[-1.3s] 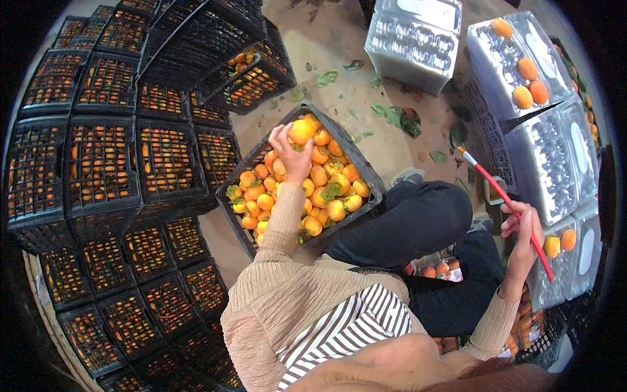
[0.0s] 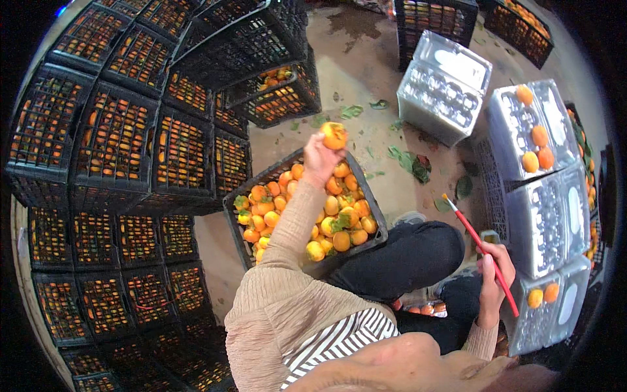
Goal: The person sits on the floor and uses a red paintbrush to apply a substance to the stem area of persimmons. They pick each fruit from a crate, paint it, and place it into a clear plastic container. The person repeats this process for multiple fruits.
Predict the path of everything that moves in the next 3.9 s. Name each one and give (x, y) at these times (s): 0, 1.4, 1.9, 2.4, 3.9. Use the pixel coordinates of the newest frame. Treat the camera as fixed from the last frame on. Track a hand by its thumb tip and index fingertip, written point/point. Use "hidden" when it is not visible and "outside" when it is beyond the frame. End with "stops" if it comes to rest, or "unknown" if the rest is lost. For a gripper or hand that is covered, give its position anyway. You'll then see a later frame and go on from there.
red paintbrush: (484, 249) (483, 239) (472, 256) (477, 265) (493, 269)
yellow-orange persimmon: hidden hidden (338, 184) (440, 190) (521, 120)
left hand: (321, 133)/(336, 126) (299, 197)/(298, 185) (341, 198)/(339, 169) (427, 164)/(448, 184) (509, 126)/(521, 114)
right hand: (487, 256)/(484, 248) (491, 246)/(488, 240) (477, 263)/(473, 252) (475, 270)/(478, 259) (490, 272)/(496, 260)

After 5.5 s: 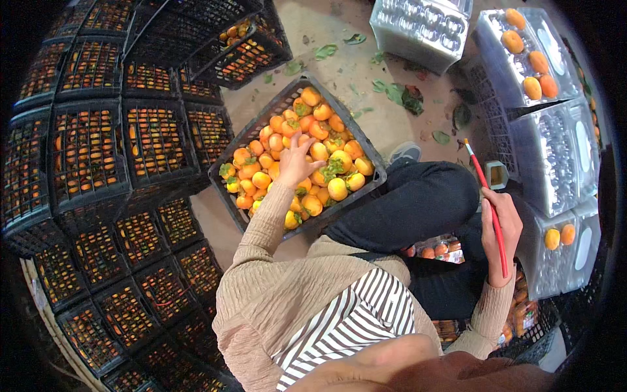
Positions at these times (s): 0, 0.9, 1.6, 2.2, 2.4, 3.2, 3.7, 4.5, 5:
red paintbrush: (491, 201) (503, 202) (514, 207) (524, 211) (527, 210) (530, 188) (526, 206) (552, 227) (550, 219)
yellow persimmon: hidden (420, 101) (449, 122) (494, 25) (494, 22) (481, 11) hidden hidden hidden
orange persimmon: hidden (410, 126) (428, 143) hidden hidden (474, 24) hidden (519, 121) (515, 124)
left hand: (322, 163)/(314, 141) (397, 91)/(430, 101) (437, 126)/(452, 98) (488, 30)/(497, 18) (486, 23)/(500, 20) (483, 15)/(475, 2) unknown
right hand: (488, 202)/(488, 192) (505, 221)/(506, 204) (514, 216)/(511, 204) (523, 217)/(523, 205) (527, 218)/(527, 206) (527, 191)/(529, 179) (522, 201)/(525, 192) (551, 241)/(553, 229) (547, 223)/(547, 211)

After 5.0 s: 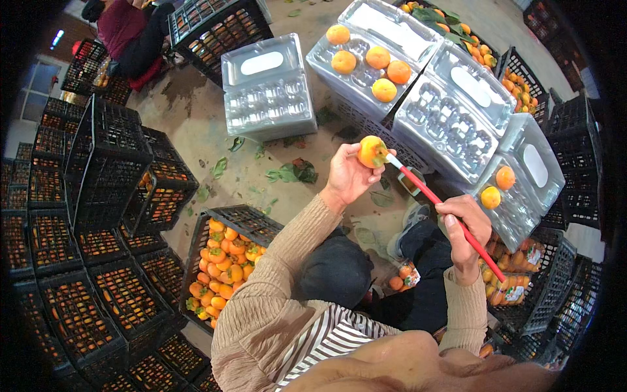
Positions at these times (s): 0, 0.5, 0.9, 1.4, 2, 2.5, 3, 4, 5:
red paintbrush: (449, 213) (432, 217) (431, 212) (413, 216) (397, 225) (395, 226) (394, 221) (416, 235) (420, 196)
orange persimmon: (371, 152) (310, 62) (328, 53) stops
orange persimmon: hidden hidden hidden hidden (210, 247) (235, 237) (275, 221) (347, 203) (387, 119)
yellow persimmon: hidden hidden hidden hidden hidden (233, 269) (272, 193) (352, 173) (430, 93)
left hand: (357, 144)/(383, 138) (313, 73)/(303, 55) (319, 58)/(335, 44) (226, 168)/(224, 155) (198, 248)/(206, 239) (240, 277)/(231, 260) (262, 202)/(275, 176) (338, 166)/(360, 167) (387, 90)/(393, 96)
right hand: (448, 219)/(439, 209) (435, 221)/(429, 211) (436, 219)/(429, 208) (427, 227)/(415, 213) (406, 231)/(398, 220) (406, 233)/(397, 222) (403, 234)/(399, 220) (418, 238)/(414, 231) (420, 200)/(419, 194)

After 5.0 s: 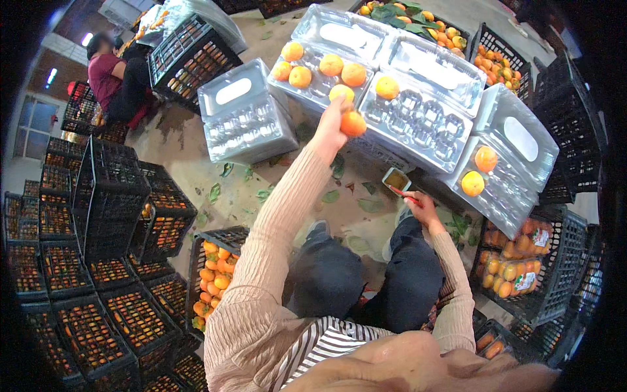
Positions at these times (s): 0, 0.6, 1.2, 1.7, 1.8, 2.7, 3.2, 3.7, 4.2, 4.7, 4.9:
red paintbrush: (407, 195) (431, 217) (396, 226) (409, 219) (406, 220) (379, 229) (357, 237) (356, 236) (370, 237) (386, 240) (388, 243)
orange persimmon: (353, 123) (327, 178) (326, 188) (223, 242) (223, 244) (225, 256) (285, 232) (286, 224) (290, 155) (287, 123) (285, 112)
yellow-orange persimmon: hidden hidden hidden hidden hidden (220, 231) (284, 206) (285, 200) (288, 132) (326, 86) (323, 86)
left hand: (346, 94)/(355, 99) (317, 166)/(337, 163) (314, 174)/(334, 167) (206, 231)/(214, 237) (195, 243)/(204, 247) (212, 242)/(223, 217) (288, 215)/(287, 183) (280, 200)/(289, 179) (295, 135)/(293, 123) (325, 94)/(328, 75) (273, 98)/(285, 96)
right hand: (408, 199)/(406, 193) (453, 224)/(447, 218) (413, 226)/(402, 224) (435, 226)/(425, 220) (430, 226)/(420, 221) (403, 235)/(395, 231) (375, 246)/(368, 239) (371, 240)/(363, 236) (383, 242)/(378, 237) (397, 247)/(392, 242) (397, 248)/(391, 242)

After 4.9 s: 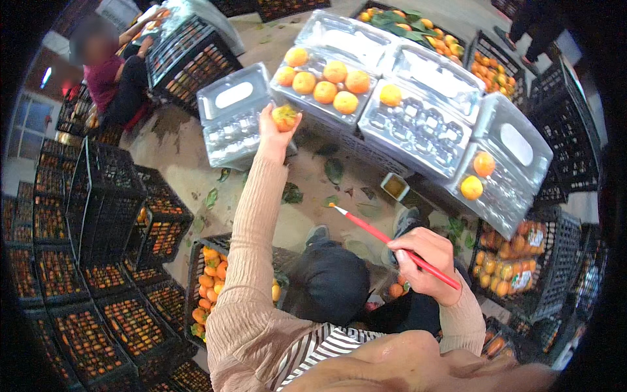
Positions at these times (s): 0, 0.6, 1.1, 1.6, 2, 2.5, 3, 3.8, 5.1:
red paintbrush: (395, 246) (402, 259) (406, 253) (381, 249) (380, 248) (378, 246) (381, 229) (380, 237) hidden
orange persimmon: (284, 119) (454, 128) stops
yellow persimmon: hidden hidden hidden hidden hidden (198, 252) (291, 191) (307, 200) hidden
left hand: (271, 104)/(283, 102) (448, 137)/(455, 119) (364, 127)/(356, 99) (219, 231)/(204, 232) (207, 243)/(198, 244) (204, 244)/(194, 246) (304, 205)/(280, 178) (289, 196)/(302, 177) (194, 224)/(195, 214)
right hand: (403, 250)/(398, 245) (401, 264)/(399, 256) (402, 259)/(403, 253) (377, 255)/(377, 250) unknown

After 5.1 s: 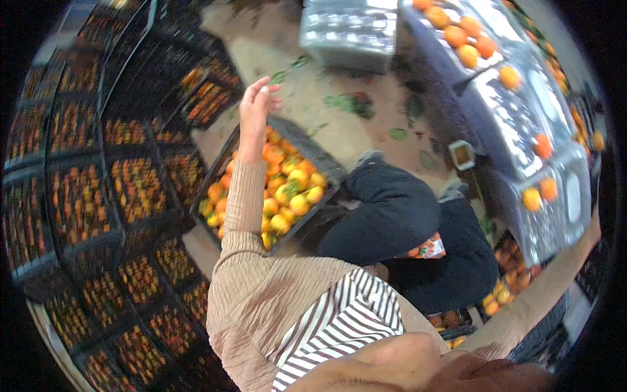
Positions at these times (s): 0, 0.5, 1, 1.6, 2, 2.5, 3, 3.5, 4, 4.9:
red paintbrush: hidden (503, 171) (432, 166) (464, 195) (489, 209) (476, 217) (469, 190) (459, 169) (456, 166) (454, 171)
orange persimmon: hidden (278, 158) (301, 131) (398, 120) (425, 114) (444, 18) stops
left hand: (267, 90)/(270, 82) (280, 155)/(272, 149) (284, 121)/(306, 118) (385, 103)/(402, 99) (422, 113)/(431, 97) (450, 30)/(441, 9) (441, 15)/(450, 8) outside outside outside

